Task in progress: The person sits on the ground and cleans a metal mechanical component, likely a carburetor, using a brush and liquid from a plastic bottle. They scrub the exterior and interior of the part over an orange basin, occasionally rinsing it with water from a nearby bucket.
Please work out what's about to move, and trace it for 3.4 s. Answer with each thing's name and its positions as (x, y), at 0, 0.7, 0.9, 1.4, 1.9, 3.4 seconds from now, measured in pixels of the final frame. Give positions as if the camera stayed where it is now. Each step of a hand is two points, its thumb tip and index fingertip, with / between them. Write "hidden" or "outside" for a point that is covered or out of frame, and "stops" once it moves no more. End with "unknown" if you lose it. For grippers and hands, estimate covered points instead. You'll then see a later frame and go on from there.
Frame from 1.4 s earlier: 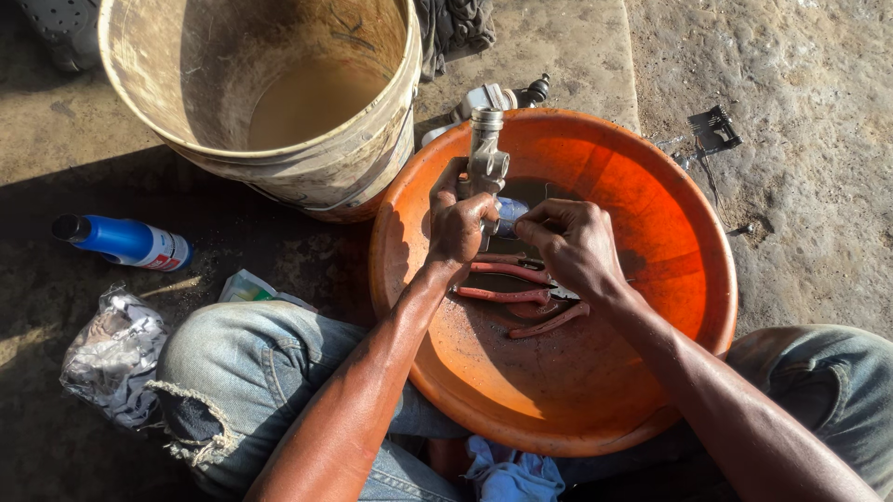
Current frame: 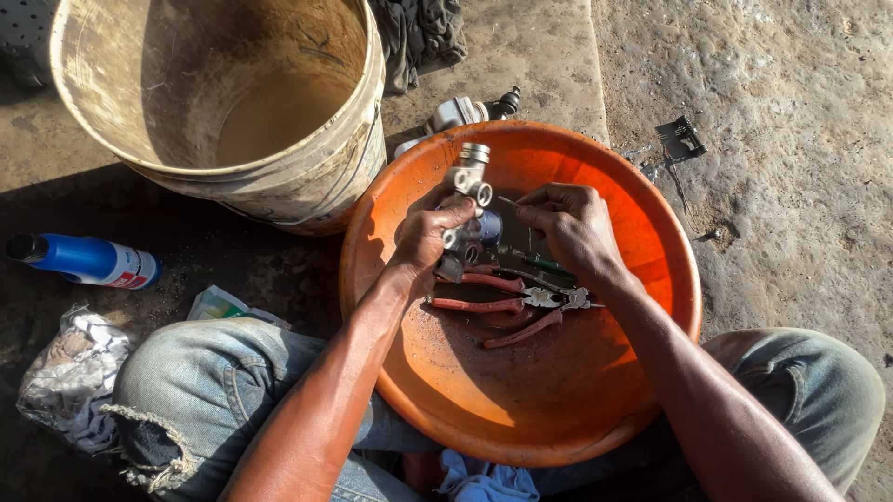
silver metal cylinder part with blue cap: (465, 209) (444, 209) (449, 209) (444, 209) (445, 210) (461, 225)
red-handled combination pliers: (513, 294) (513, 294) (507, 318) (498, 316) stops
red-handled needle-nose pliers: (555, 307) (555, 307) (530, 351) (529, 323) stops
left hand: (469, 201)/(476, 186) (438, 177)/(451, 184) (444, 179)/(456, 186) (439, 178)/(451, 185) (441, 179)/(453, 185) (473, 190)/(488, 202)
right hand: (527, 212)/(523, 208) (542, 277)/(534, 265) (522, 286)/(532, 243) (542, 248)/(525, 222) (526, 269)/(514, 258) (523, 229)/(513, 205)

